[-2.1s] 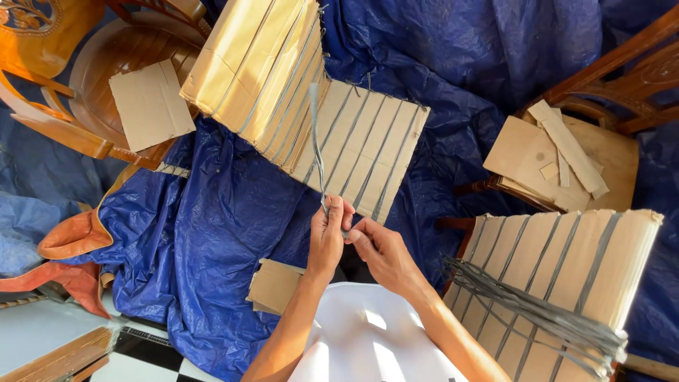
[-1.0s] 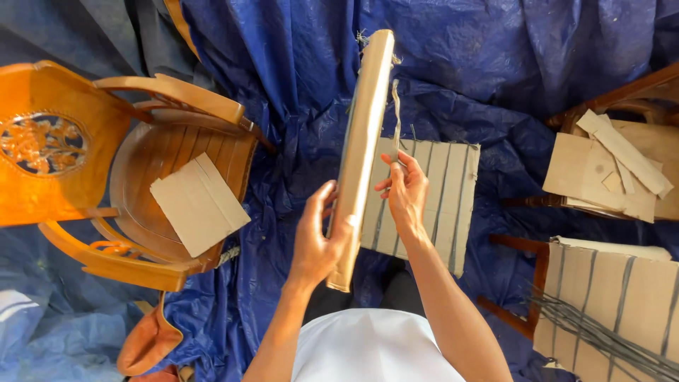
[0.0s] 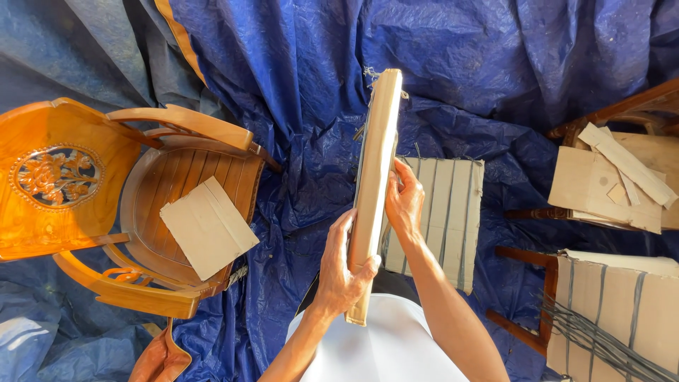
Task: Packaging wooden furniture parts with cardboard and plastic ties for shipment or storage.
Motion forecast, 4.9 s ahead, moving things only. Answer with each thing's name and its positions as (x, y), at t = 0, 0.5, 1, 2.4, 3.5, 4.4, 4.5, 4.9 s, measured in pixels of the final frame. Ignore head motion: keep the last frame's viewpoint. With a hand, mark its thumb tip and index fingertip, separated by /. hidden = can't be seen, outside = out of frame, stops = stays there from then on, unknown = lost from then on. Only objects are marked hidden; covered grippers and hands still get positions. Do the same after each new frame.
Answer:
gray plastic tie strip: (396, 159) (396, 136) (399, 113) (364, 84) (356, 135) (354, 171) (354, 174) (355, 199)
left hand: (375, 257)/(353, 210) (370, 215)/(354, 182) (357, 130)/(368, 121) (362, 101)/(359, 101) (351, 146)/(350, 148) (345, 188)/(346, 190) (346, 191)/(348, 193) (349, 211)/(351, 213)
right hand: (391, 172)/(391, 157) (393, 153)/(393, 137) (398, 128)/(394, 111) (395, 103)/(392, 98) (392, 149)/(392, 141) (387, 206)/(388, 194) (388, 208)/(387, 197) (390, 219)/(389, 207)

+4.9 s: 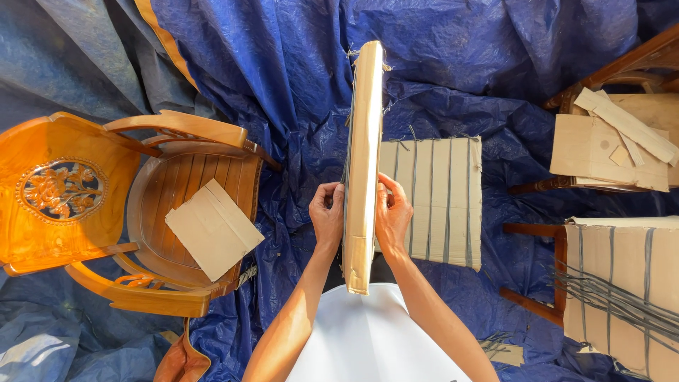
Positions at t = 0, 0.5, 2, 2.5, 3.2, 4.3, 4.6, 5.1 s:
gray plastic tie strip: (345, 172) (342, 183) (384, 212) (380, 228) (341, 278) (353, 296) (355, 300) (347, 313)
left hand: (341, 186)/(343, 188) (338, 197)/(341, 198) (325, 229)/(331, 228) (329, 250)/(333, 251) (340, 290)/(339, 294) (352, 316)/(348, 320) stops
right hand: (380, 186)/(379, 176) (374, 197)/(375, 189) (390, 236)/(383, 229) (382, 254)/(376, 241) (374, 276)/(371, 267) (374, 299)/(364, 290) (364, 302)/(364, 290) (358, 312)/(356, 302)

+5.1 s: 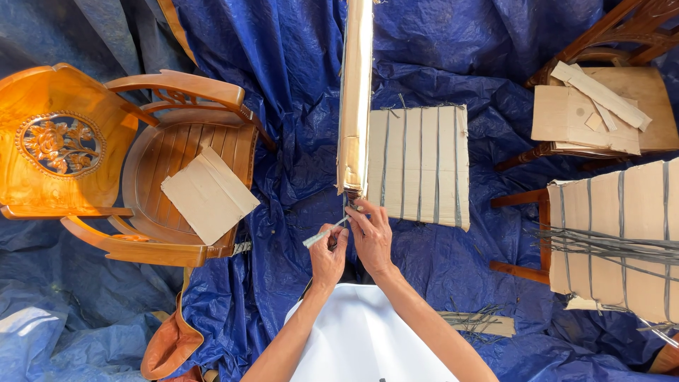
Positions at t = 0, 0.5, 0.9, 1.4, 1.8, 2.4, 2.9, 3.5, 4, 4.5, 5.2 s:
gray plastic tie strip: (339, 223) (338, 224) (345, 211) (338, 212) (338, 209) (339, 214) (339, 215) (339, 219) (338, 221) (347, 225) (353, 224)
left hand: (346, 230)/(344, 236) (349, 231)/(346, 233) (349, 231)/(345, 236) (348, 232)/(345, 237) (349, 233)/(345, 238) (351, 234)/(346, 239) (350, 235)/(346, 240) (351, 233)/(348, 238) (353, 233)/(349, 238) (345, 224)/(343, 223) (347, 215)/(355, 200)

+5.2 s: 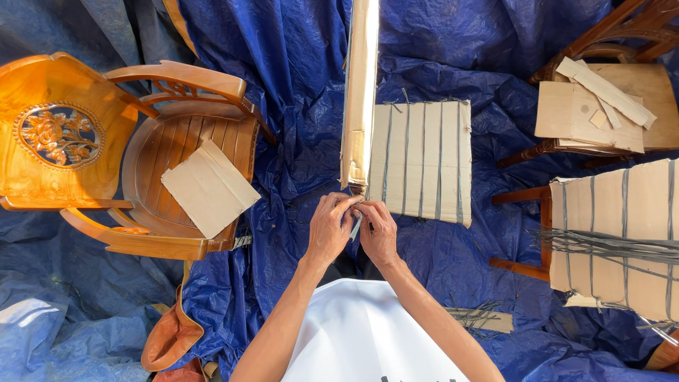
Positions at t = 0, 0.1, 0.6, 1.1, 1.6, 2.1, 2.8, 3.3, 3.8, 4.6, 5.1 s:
gray plastic tie strip: (356, 221) (356, 220) (360, 217) (365, 215) (362, 216) (361, 215) (359, 214) (361, 214) (354, 207) (354, 198) (358, 199)
left hand: (350, 211)/(359, 197) (351, 212)/(359, 197) (352, 210)/(352, 199) (351, 209)/(350, 203) (353, 215)/(348, 209) (350, 214)/(347, 214) (354, 205)/(357, 216) (352, 212)/(352, 212) (332, 204)/(336, 206) (310, 187)/(318, 192) (310, 185)/(317, 191)
right hand: (363, 216)/(356, 205) (364, 215)/(356, 206) (362, 214)/(359, 204) (358, 211)/(359, 205) (357, 214)/(360, 210) (354, 214)/(359, 211) (355, 216)/(358, 213) (355, 216)/(359, 213) (355, 213)/(360, 212) (360, 203)/(364, 203) (379, 201)/(379, 204)

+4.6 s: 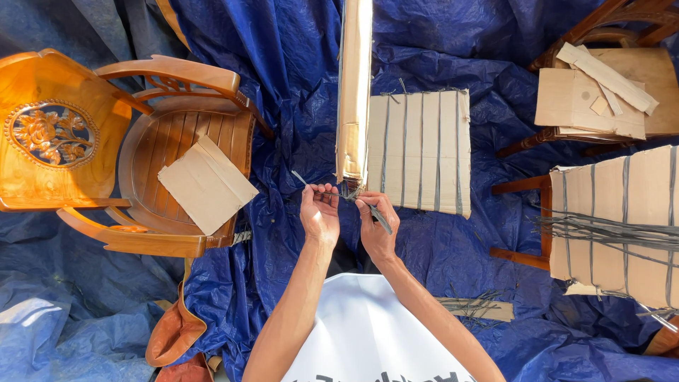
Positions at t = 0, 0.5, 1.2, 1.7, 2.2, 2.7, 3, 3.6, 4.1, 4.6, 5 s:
gray plastic tie strip: (351, 196) (355, 196) (360, 193) (357, 196) (356, 198) (356, 198) (357, 199) (364, 196) stops
left hand: (306, 186)/(315, 190) (307, 183)/(313, 189) (308, 174)/(313, 181) (336, 189)/(335, 188) (352, 191)/(346, 190) (355, 194)/(352, 194) (354, 194)/(354, 191) (358, 195)/(357, 194) stops
right hand: (356, 202)/(361, 202) (376, 199)/(376, 202) (390, 195)/(388, 200) (363, 195)/(373, 187) (365, 195)/(366, 203) (367, 197)/(366, 203) (366, 198)/(364, 204) (365, 202)/(362, 208) (364, 204)/(361, 210) (363, 205)/(360, 216) (362, 206)/(359, 217)

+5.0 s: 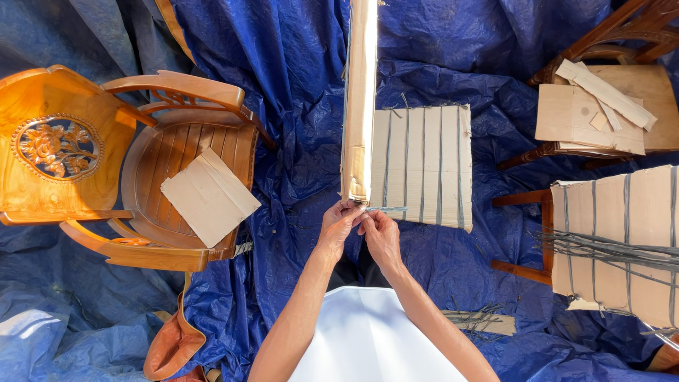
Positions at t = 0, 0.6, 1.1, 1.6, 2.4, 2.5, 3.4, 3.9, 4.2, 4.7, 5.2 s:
right hand: (363, 214)/(361, 224) (364, 215)/(359, 219) (363, 212)/(360, 220) (364, 210)/(363, 218) (367, 207)/(367, 211) (367, 207)/(368, 210) (364, 206)/(361, 209) (366, 203)/(367, 207) stops

